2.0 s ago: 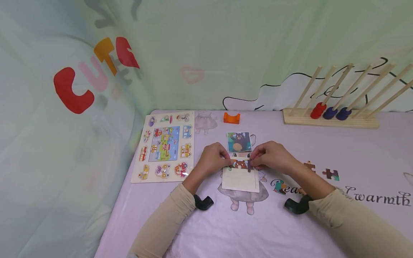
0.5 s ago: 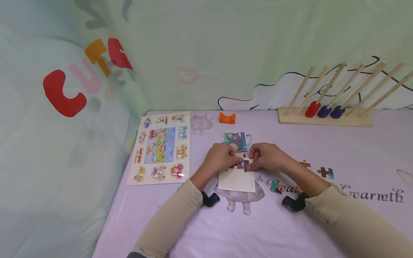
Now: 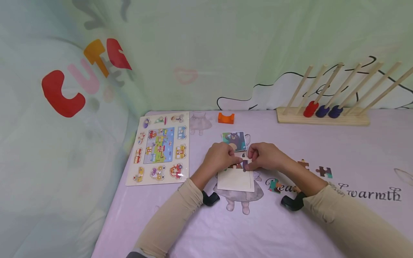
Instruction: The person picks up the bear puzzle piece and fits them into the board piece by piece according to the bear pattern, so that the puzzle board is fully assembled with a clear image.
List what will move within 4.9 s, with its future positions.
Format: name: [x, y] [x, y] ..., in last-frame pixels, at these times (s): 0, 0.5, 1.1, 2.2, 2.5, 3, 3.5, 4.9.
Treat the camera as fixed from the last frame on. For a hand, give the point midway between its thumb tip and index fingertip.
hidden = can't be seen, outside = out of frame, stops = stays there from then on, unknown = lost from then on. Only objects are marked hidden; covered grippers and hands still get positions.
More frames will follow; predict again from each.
left hand: [246, 161] [246, 164] [247, 164] [230, 161] stops
right hand: [256, 163] [257, 162] [257, 162] [257, 161] [258, 161] [264, 158] [279, 158] [285, 163]

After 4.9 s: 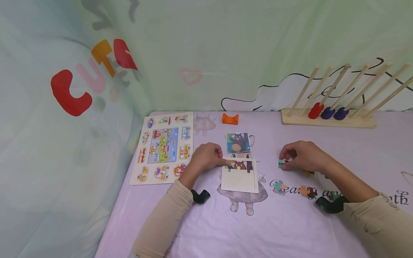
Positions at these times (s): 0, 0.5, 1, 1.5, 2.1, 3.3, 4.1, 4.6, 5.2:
teal and tan puzzle piece: [283, 164] [283, 163] [282, 164] [282, 164] [284, 165] [269, 168] [253, 172] [246, 173] [236, 173]
right hand: [289, 164] [289, 164] [289, 164] [290, 163] [291, 161] [276, 162] [259, 166] [253, 168] [247, 169]

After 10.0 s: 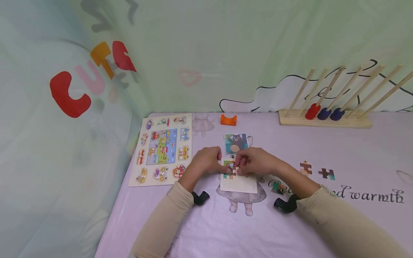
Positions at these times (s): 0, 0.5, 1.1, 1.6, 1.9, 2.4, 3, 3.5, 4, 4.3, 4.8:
brown and tan bear belly puzzle piece: [306, 168] [306, 168] [306, 168] [306, 168] [305, 168] [305, 168] [306, 168] [294, 168] [276, 167] [265, 168] [249, 171]
right hand: [248, 169] [270, 159] [300, 164] [312, 165] [314, 166] [313, 166] [313, 164] [302, 162] [284, 161] [274, 162] [258, 164]

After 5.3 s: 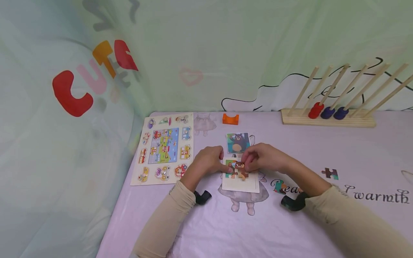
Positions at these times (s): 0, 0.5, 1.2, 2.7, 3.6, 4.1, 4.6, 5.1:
left hand: [236, 166] [236, 165] [236, 165] [242, 167] stops

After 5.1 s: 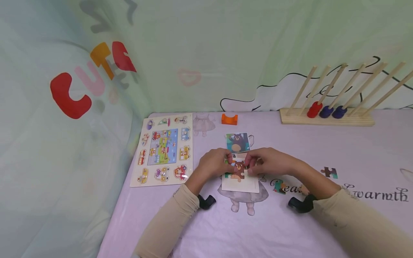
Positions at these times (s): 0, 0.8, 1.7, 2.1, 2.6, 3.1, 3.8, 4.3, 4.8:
dark brown and teal puzzle piece: [330, 173] [330, 173] [330, 173] [330, 173] [329, 171] [329, 172] [317, 170] [295, 171] [274, 171]
right hand: [257, 169] [286, 162] [319, 162] [330, 166] [334, 171] [334, 171] [325, 167] [303, 167] [284, 168]

